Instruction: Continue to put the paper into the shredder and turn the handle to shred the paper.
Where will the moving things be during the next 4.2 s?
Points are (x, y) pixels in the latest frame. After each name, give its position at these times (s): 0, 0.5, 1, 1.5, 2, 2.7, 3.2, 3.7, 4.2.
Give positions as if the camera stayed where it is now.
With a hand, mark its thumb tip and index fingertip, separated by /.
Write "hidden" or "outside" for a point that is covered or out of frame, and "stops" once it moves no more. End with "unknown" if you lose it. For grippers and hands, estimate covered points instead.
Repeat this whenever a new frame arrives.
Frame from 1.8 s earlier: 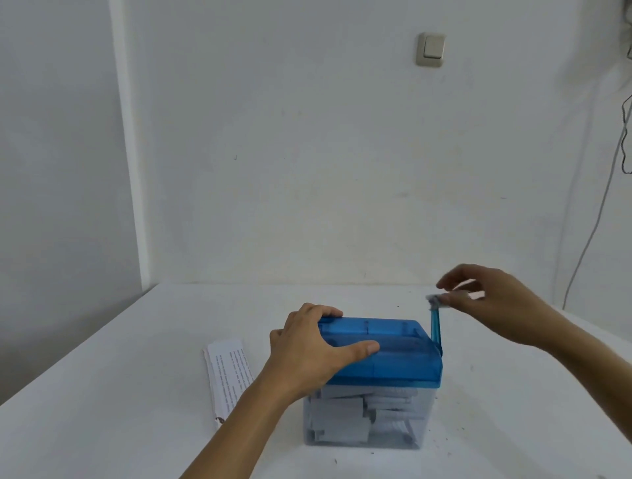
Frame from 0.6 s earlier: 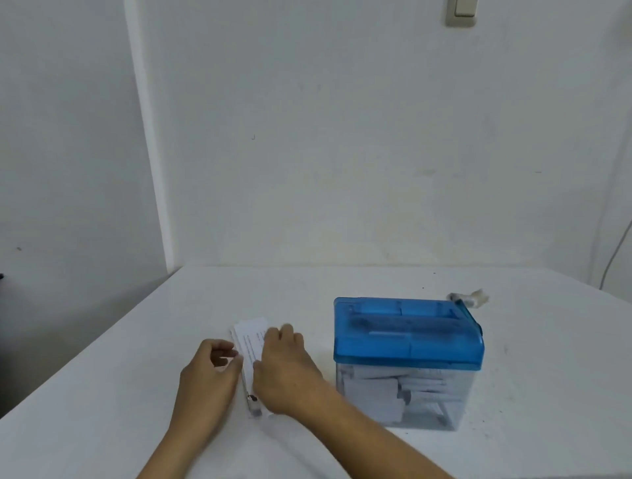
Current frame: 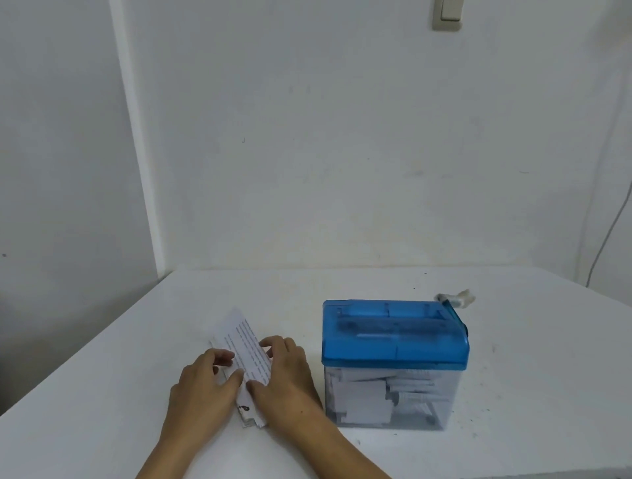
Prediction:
paper strips with printed text: (245, 354) (250, 342) (260, 341) (261, 339) (263, 333) (265, 226) (402, 205) (420, 277) (419, 283)
stack of white paper strips: (247, 405) (237, 370) (234, 352) (237, 376) (241, 386) (235, 370) stops
left hand: (240, 371)/(233, 357) (244, 359)/(248, 362) (240, 353)/(243, 373) (233, 351)/(241, 361) (229, 358)/(214, 362) (258, 233)/(273, 227) (382, 280)/(383, 270) (399, 309)/(401, 303) (409, 307)/(402, 306)
right hand: (250, 376)/(261, 338) (266, 347)/(272, 326) (268, 344)/(276, 333) (273, 347)/(277, 335) (271, 346)/(278, 317) (286, 277)/(280, 282) (396, 283)/(384, 275) (426, 265)/(423, 290) (417, 283)/(410, 289)

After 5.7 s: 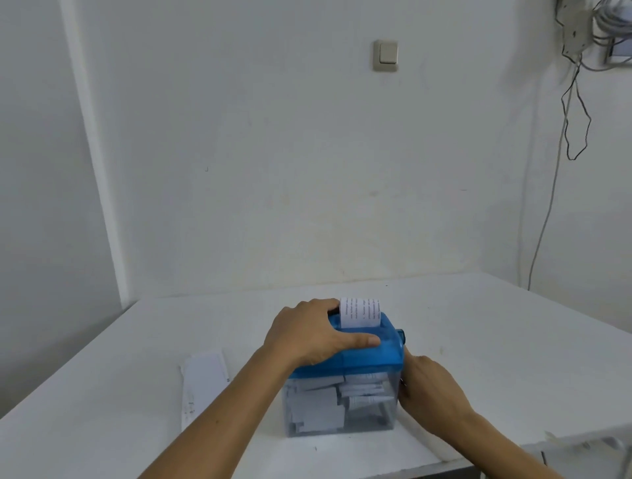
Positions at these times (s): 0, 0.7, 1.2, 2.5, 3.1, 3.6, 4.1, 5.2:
shredder crank handle: (402, 344) (405, 316) (403, 350) hidden (418, 365) (402, 316) (412, 383) (408, 362)
left hand: (380, 335)/(353, 305) (383, 340)/(354, 303) (383, 334)/(355, 301) (380, 336)/(357, 304) (385, 333)/(353, 309) (387, 342)/(357, 312) (389, 342)/(353, 327) (387, 338)/(359, 317)
right hand: (383, 373)/(384, 365) (380, 299)/(405, 305) (385, 338)/(384, 360) (378, 310)/(389, 327) (403, 345)/(427, 377) (383, 287)/(395, 309) (406, 354)/(409, 384) (400, 351)/(400, 377)

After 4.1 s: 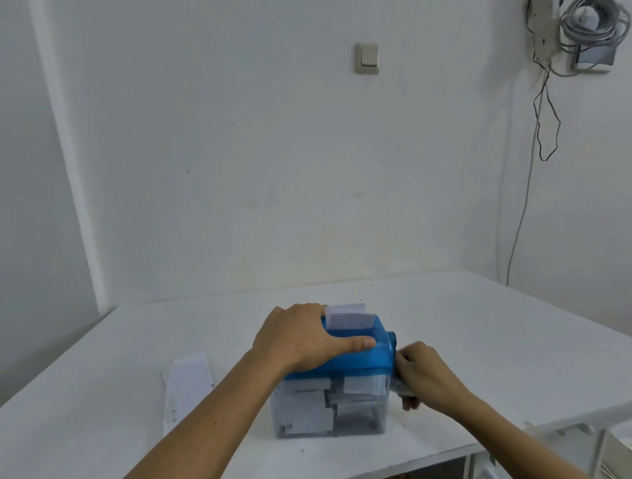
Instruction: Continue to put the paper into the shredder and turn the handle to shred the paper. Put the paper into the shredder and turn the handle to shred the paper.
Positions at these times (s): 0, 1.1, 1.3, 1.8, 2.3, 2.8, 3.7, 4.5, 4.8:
shredder crank handle: (397, 380) (394, 360) (400, 386) (389, 310) (399, 343) stops
plain white paper strips: (188, 387) (188, 387) (188, 387) (188, 387) (188, 387) (188, 387) (192, 397) (194, 367) (176, 353)
left hand: (373, 341)/(339, 328) (372, 337)/(344, 317) (374, 338)/(344, 319) (374, 338)/(345, 317) (321, 281)/(317, 279) (174, 299)/(182, 294) (176, 407)/(168, 380) (169, 406)/(174, 387) (173, 381)/(184, 391)
right hand: (391, 352)/(394, 382) (386, 349)/(386, 375) (393, 367)/(406, 401) (380, 284)/(388, 289) (348, 281)/(345, 281) (202, 308)/(197, 302) (190, 407)/(222, 366) (203, 403)/(221, 356) (175, 393)/(202, 342)

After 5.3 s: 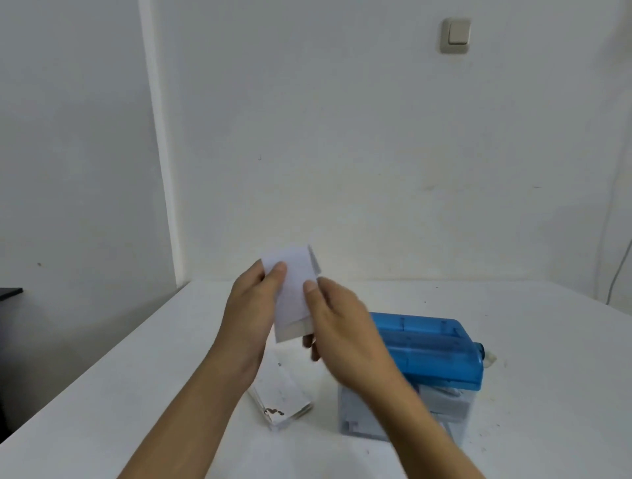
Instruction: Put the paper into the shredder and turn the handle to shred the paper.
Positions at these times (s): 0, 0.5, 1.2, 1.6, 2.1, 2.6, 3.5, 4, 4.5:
shredder crank handle: (487, 357) hidden hidden (478, 352) (481, 393) (482, 312) (507, 335) (477, 383) (496, 316)
plain white paper strips: (293, 291) (382, 285) (396, 305) (398, 307) (406, 302) stops
left hand: (281, 265)/(298, 263) (374, 276)/(373, 268) (374, 313)/(377, 305) (372, 312)/(373, 302) (414, 325)/(379, 301) (417, 328)/(381, 299) (428, 343)/(381, 299) stops
right hand: (306, 280)/(295, 305) (383, 285)/(381, 300) (406, 314)/(405, 298) (473, 403)/(460, 333) (465, 398)/(469, 389) (475, 317)/(472, 299) (503, 329)/(500, 349) (465, 364)/(463, 390) (487, 309)/(490, 323)

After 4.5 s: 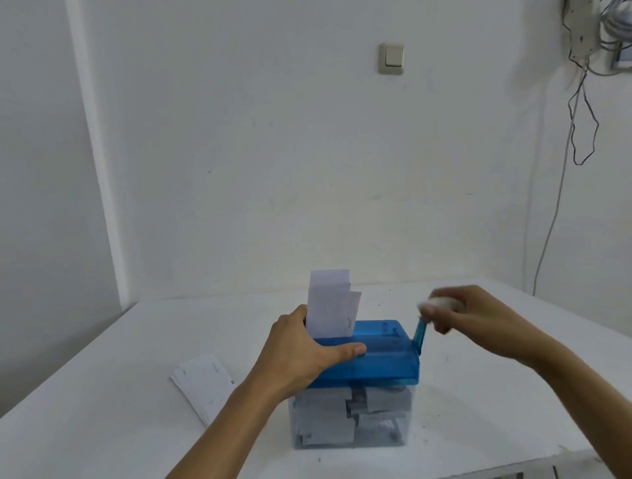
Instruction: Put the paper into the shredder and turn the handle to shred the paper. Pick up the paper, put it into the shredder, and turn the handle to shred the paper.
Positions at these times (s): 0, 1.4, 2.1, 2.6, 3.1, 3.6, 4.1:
shredder crank handle: (424, 315) (418, 371) (406, 318) (424, 397) stops
paper strips with brown marks: (205, 389) (205, 389) (205, 389) (205, 389) (205, 389) (203, 392) (205, 372)
left hand: (364, 344)/(328, 304) (364, 343)/(327, 314) (362, 344)/(326, 315) (351, 329)/(327, 308) (203, 306)/(210, 308) (197, 387)/(186, 380) (189, 382)/(181, 375)
right hand: (417, 309)/(423, 321) (403, 361)/(403, 378) (397, 301)/(401, 304) (419, 323)/(413, 327) (237, 328)/(217, 329) (214, 404)/(238, 378) (230, 375)/(234, 364)

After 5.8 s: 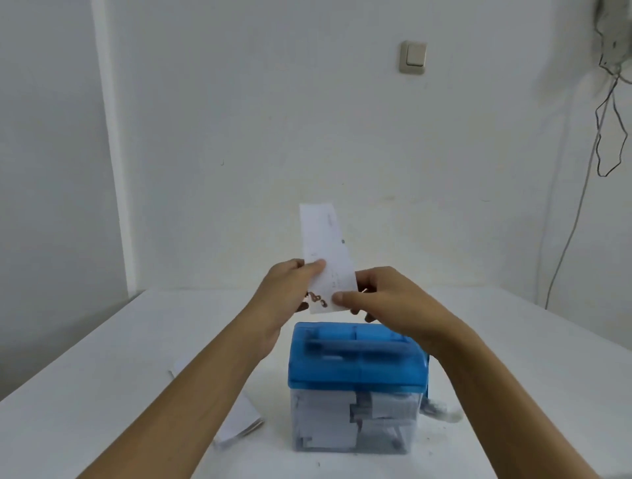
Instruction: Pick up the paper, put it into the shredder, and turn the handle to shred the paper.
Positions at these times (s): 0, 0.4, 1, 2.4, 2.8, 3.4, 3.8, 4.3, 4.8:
paper strips with brown marks: (328, 259) (334, 315) (334, 321) hidden (316, 327) (329, 299) (341, 277) (358, 240) (348, 257)
left hand: (320, 260)/(328, 270) (324, 315)/(328, 314) (326, 325)/(319, 327) (300, 304)/(310, 313) unknown
right hand: (333, 293)/(329, 294) (349, 322)/(354, 328) (349, 323)/(351, 326) (410, 332)/(408, 341) unknown

